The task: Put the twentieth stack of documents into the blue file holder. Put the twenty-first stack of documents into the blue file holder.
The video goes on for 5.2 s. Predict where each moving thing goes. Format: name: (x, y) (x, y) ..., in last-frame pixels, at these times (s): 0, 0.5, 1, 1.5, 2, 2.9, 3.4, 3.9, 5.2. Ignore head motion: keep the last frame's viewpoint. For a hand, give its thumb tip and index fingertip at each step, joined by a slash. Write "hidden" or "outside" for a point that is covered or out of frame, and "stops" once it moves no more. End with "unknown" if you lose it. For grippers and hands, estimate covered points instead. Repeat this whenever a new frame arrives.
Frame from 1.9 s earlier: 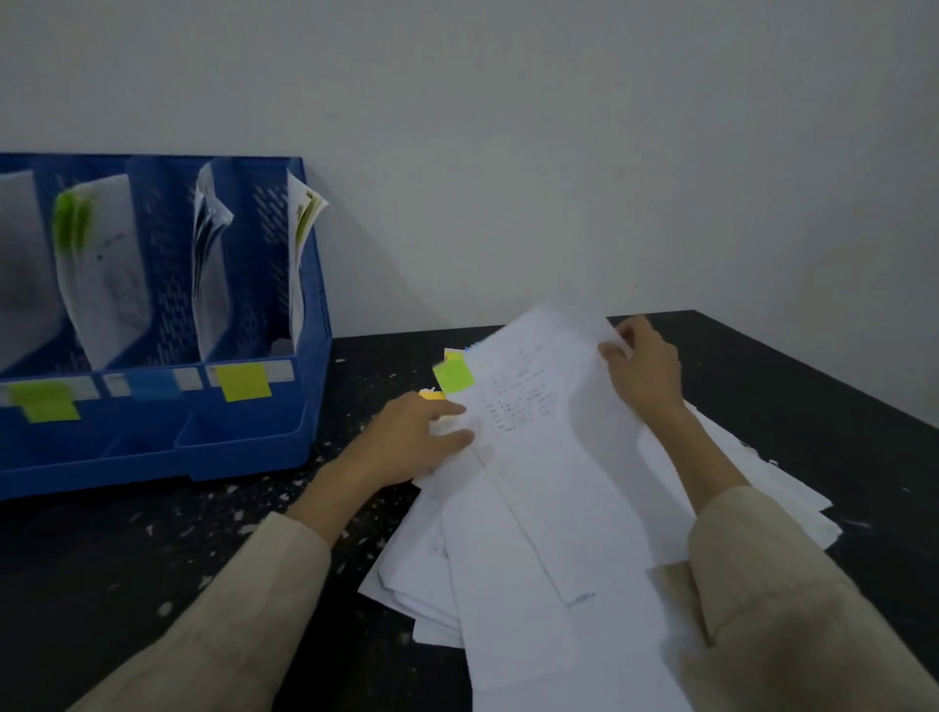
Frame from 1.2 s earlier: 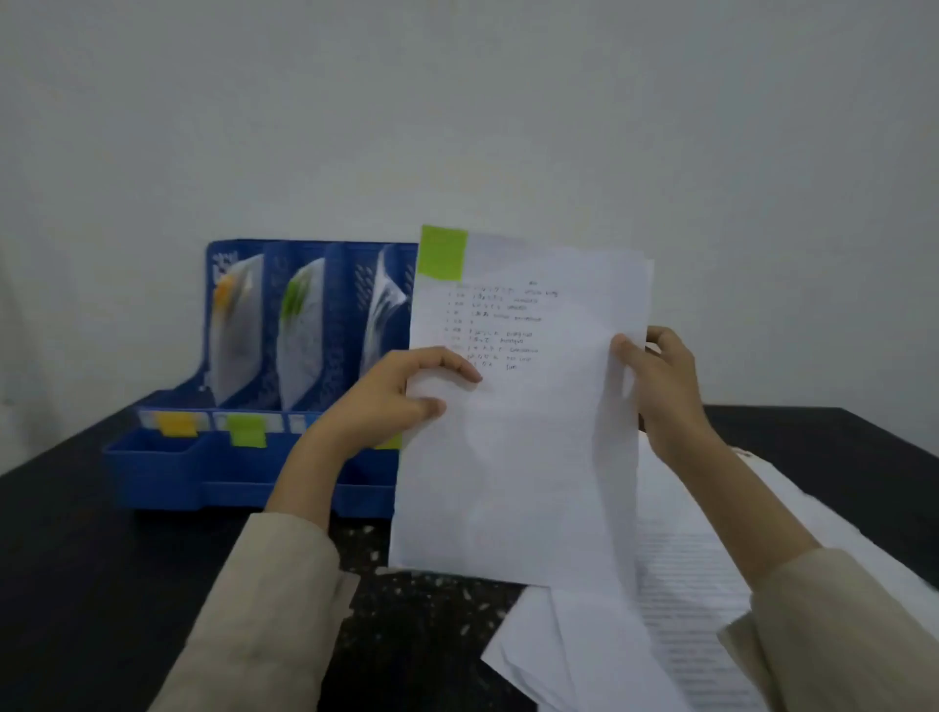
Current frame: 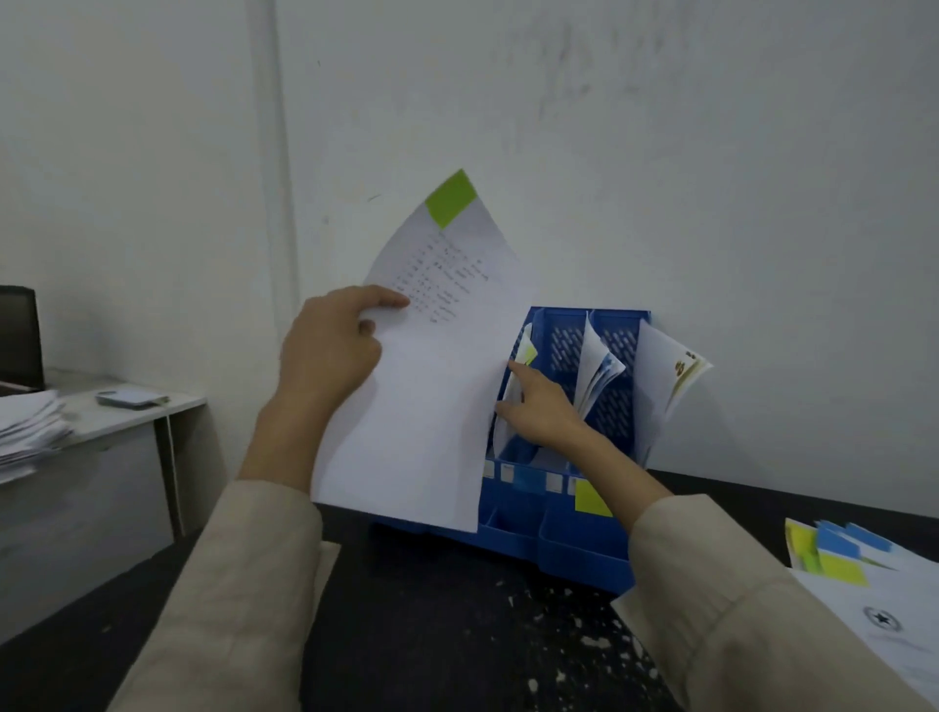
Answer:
handwritten sheet with green tab: (423, 367) (473, 337) (533, 281) (510, 367) (501, 370) (512, 390) (512, 390) (512, 390) hidden
printed letter with orange tab: (902, 639) (902, 639) (902, 639) (902, 639) (902, 639) (902, 639) (902, 639) outside (824, 572)
left hand: (355, 324)/(396, 290) (452, 282)/(482, 245) (498, 273)/(523, 236) (477, 412)/(502, 379) (494, 436)/(507, 417) (489, 439)/(494, 446) (625, 444)/(630, 445) (801, 653)/(774, 653) (660, 491)/(705, 494)
right hand: (499, 399)/(508, 367) (526, 401)/(539, 362) (528, 403)/(540, 365) (539, 406)/(543, 364) (539, 409)/(544, 366) (541, 416)/(521, 371) (712, 524)/(683, 489) outside outside

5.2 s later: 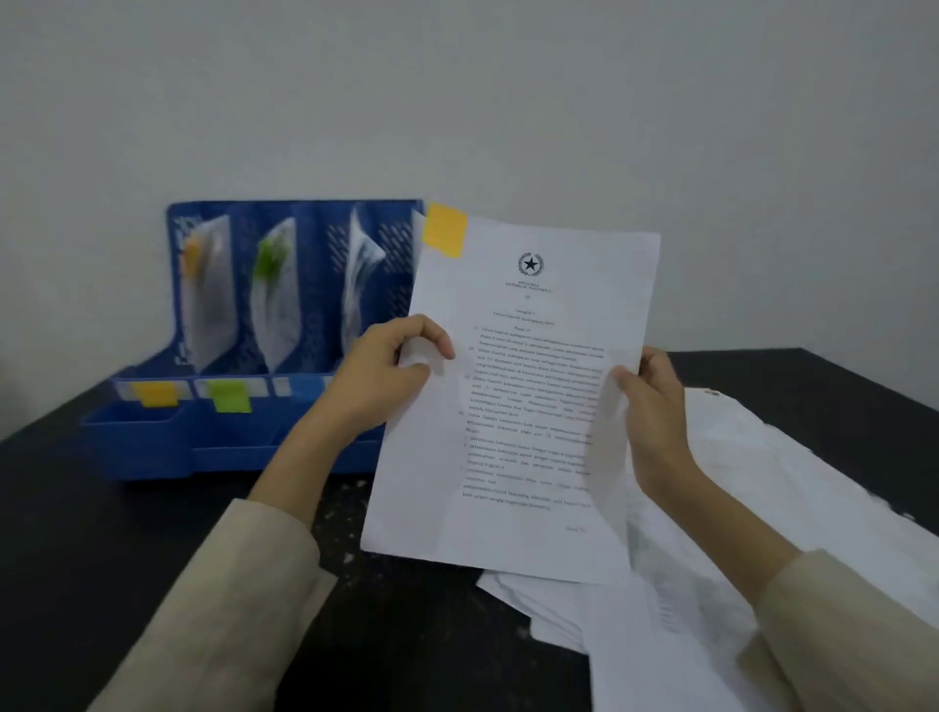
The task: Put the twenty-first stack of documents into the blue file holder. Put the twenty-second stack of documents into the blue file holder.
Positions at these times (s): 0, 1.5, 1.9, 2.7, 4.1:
printed letter with orange tab: (521, 396) outside (164, 239) (175, 290) hidden
creased table sheet with blue tab: (712, 602) hidden hidden hidden (694, 565)
left hand: (416, 366)/(447, 358) outside (156, 316)/(185, 292) (189, 339)/(191, 354) (585, 471)/(594, 466)
right hand: (617, 369)/(611, 357) (158, 285)/(164, 230) (208, 220)/(224, 175) (213, 275)/(184, 227) (722, 446)/(746, 442)

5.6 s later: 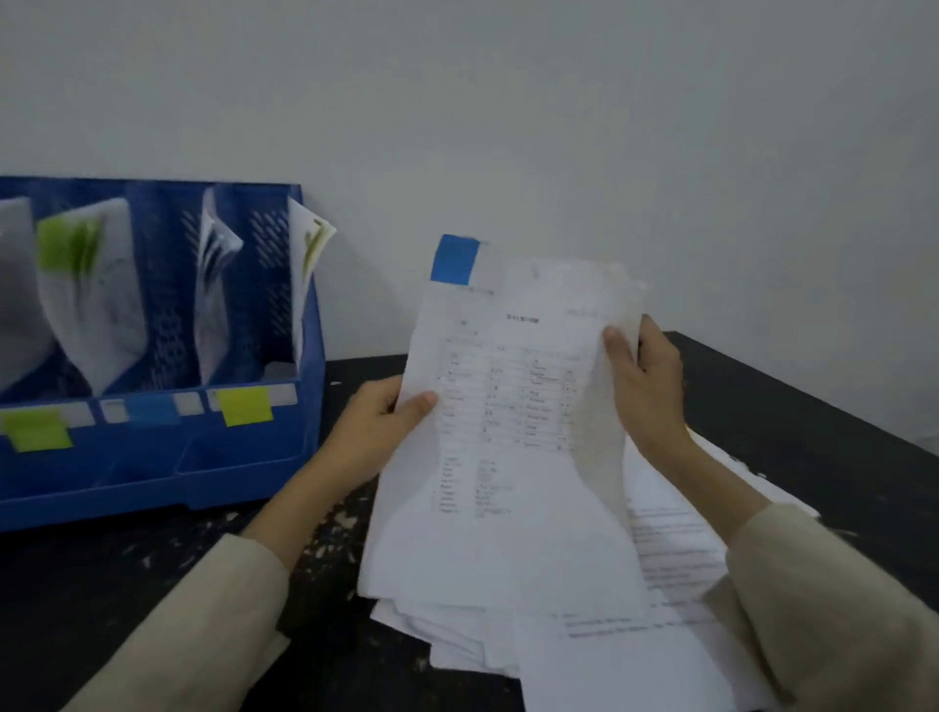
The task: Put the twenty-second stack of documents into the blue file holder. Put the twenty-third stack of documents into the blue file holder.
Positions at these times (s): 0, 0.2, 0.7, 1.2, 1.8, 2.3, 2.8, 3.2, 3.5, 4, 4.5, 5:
creased table sheet with blue tab: (511, 433) (395, 349) (121, 308) outside (7, 201) (136, 99) (213, 223) (133, 266) (124, 230) (191, 281) (187, 279) (198, 274)
left hand: (436, 391)/(450, 388) (318, 309)/(332, 308) outside outside outside (45, 95)/(82, 96) (165, 327)/(180, 335) (106, 350)/(110, 365) (52, 289)/(70, 303) (182, 358)/(186, 380) (188, 370)/(185, 390) (184, 341)/(187, 372)
right hand: (609, 327)/(600, 346) (499, 304)/(498, 257) (250, 314)/(240, 256) (168, 308)/(153, 236) (201, 315)/(218, 254) (199, 319)/(218, 254) (208, 319)/(216, 263) (206, 320)/(217, 254) (203, 321)/(216, 254) (210, 324)/(220, 259) (209, 322)/(217, 257) (205, 324)/(206, 257)

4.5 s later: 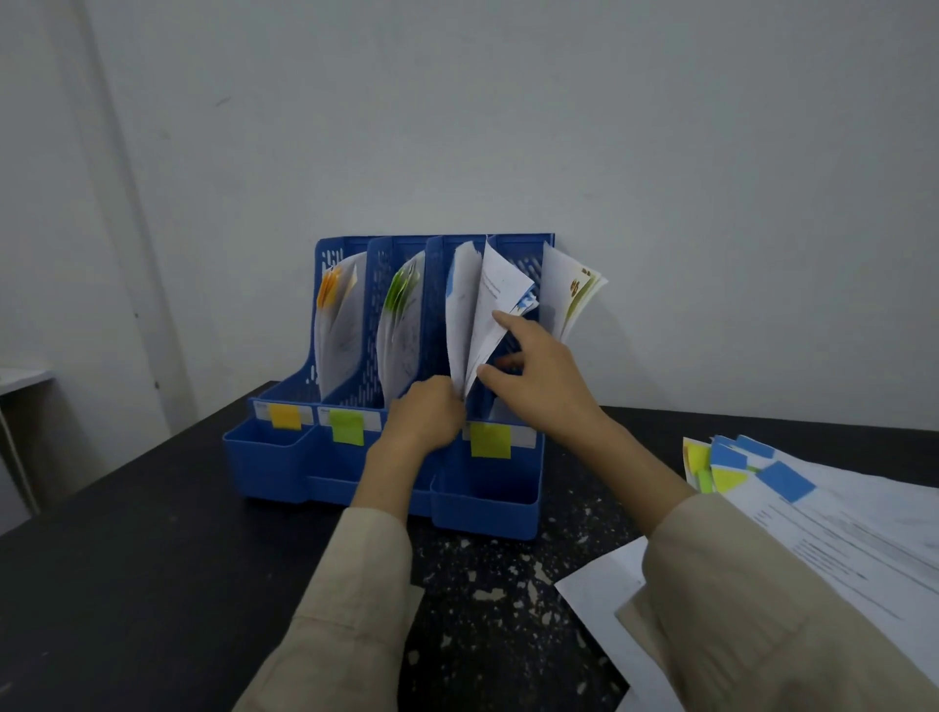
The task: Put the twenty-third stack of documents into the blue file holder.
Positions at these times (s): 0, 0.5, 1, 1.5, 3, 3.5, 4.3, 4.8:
stamped letter with blue tab: (807, 555) (807, 555) (807, 555) (877, 683) (504, 321) (329, 333) (447, 192) (476, 282)
left hand: (449, 398)/(446, 417) (451, 373)/(452, 402) (568, 321)/(560, 335) (733, 544)/(680, 556) (397, 278)/(434, 284) (197, 299)/(237, 272) (361, 136)/(402, 103) (431, 346)/(451, 304)
right hand: (479, 362)/(492, 304) (476, 363)/(484, 303) (601, 408)/(585, 385) outside (636, 302)/(619, 281) (448, 318)/(454, 286) (471, 351)/(493, 300) (479, 341)/(501, 294)

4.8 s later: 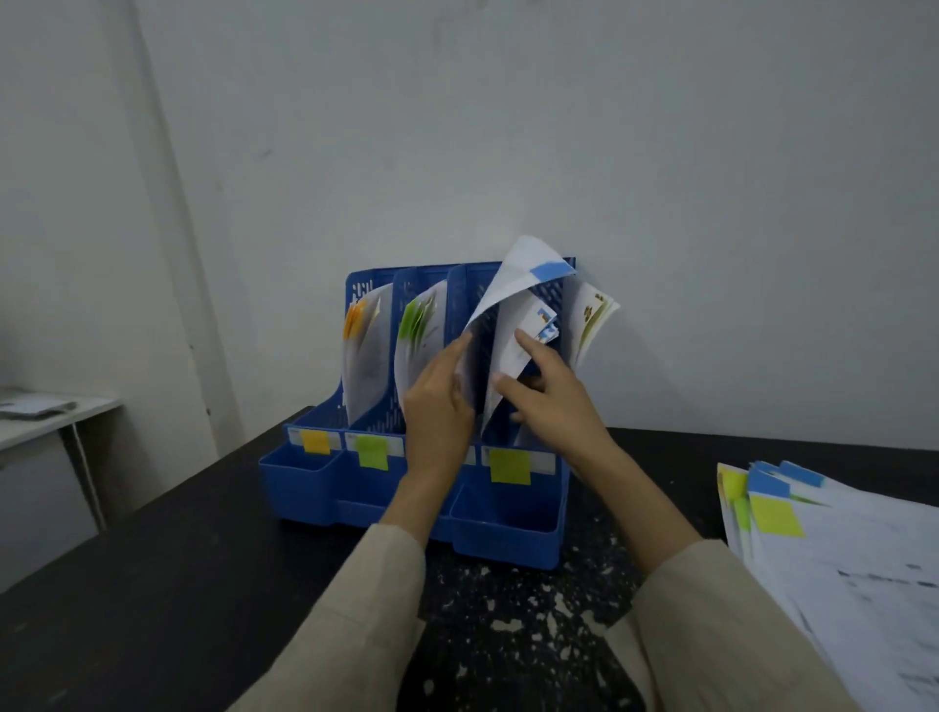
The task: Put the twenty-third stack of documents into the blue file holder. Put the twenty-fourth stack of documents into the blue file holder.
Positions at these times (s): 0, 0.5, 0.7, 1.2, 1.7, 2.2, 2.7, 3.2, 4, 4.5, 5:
stamped letter with blue tab: (489, 311) (466, 321) (476, 333) (481, 338) (497, 352) (497, 352) (497, 352) (497, 352) hidden hidden hidden
worksheet with yellow tab: (866, 602) (866, 602) (866, 602) (866, 602) (866, 602) (866, 602) outside outside outside (740, 409) (482, 377)
left hand: (449, 374)/(467, 332) (474, 376)/(470, 374) (465, 397)/(469, 429) (483, 383)/(489, 371) (482, 382)/(465, 338) (688, 492)/(711, 483) (811, 668)/(822, 613) (831, 685)/(819, 608) (719, 468)/(670, 408) (578, 367)/(600, 381) (378, 302)/(373, 344)
right hand: (492, 368)/(515, 321) (496, 371)/(517, 324) (496, 370)/(515, 324) (499, 369)/(486, 349) (523, 361)/(512, 346) (853, 446)/(860, 447) outside outside outside (838, 304)/(809, 298) (621, 331)/(614, 304)

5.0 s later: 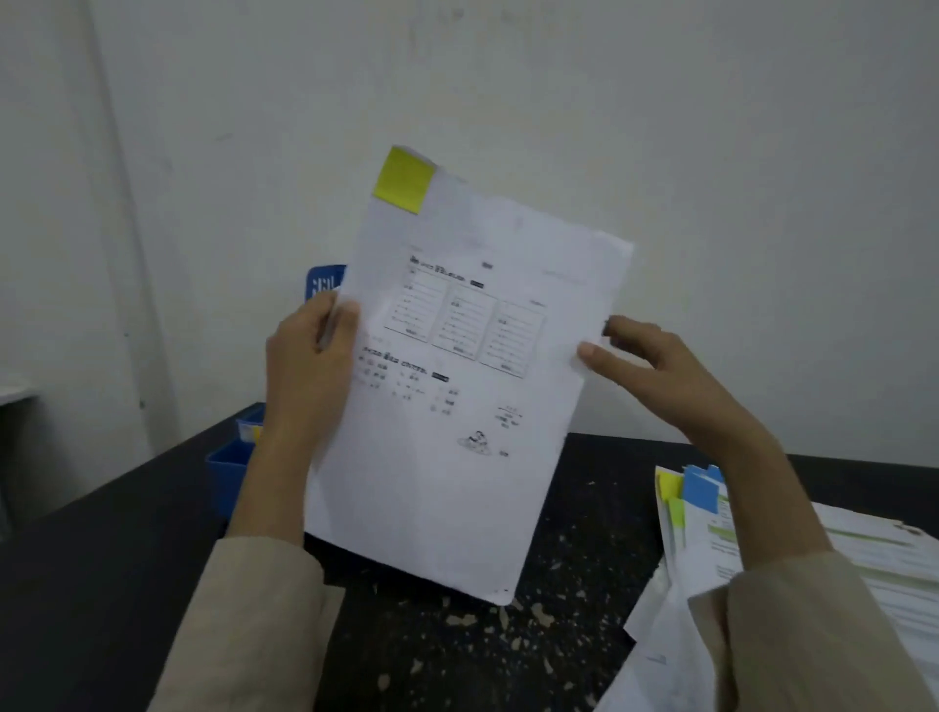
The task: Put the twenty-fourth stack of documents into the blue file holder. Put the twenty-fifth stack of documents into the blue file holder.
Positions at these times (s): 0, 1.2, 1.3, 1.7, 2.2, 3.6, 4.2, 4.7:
worksheet with yellow tab: (458, 379) (426, 307) (431, 308) (477, 288) (535, 315) (514, 346) (540, 351) (540, 351)
left hand: (349, 300)/(342, 341) (334, 253)/(335, 258) (347, 251)/(339, 245) (418, 268)/(412, 252) (519, 343)/(523, 317) (508, 409)/(512, 428) (525, 379)/(521, 362) (686, 582)/(700, 566)
right hand: (580, 342)/(574, 316) (517, 385)/(542, 330) (514, 387)/(542, 330) (502, 394)/(536, 331) (524, 387)/(542, 340) (523, 381)/(527, 335) (592, 388)/(587, 387) (924, 607)/outside

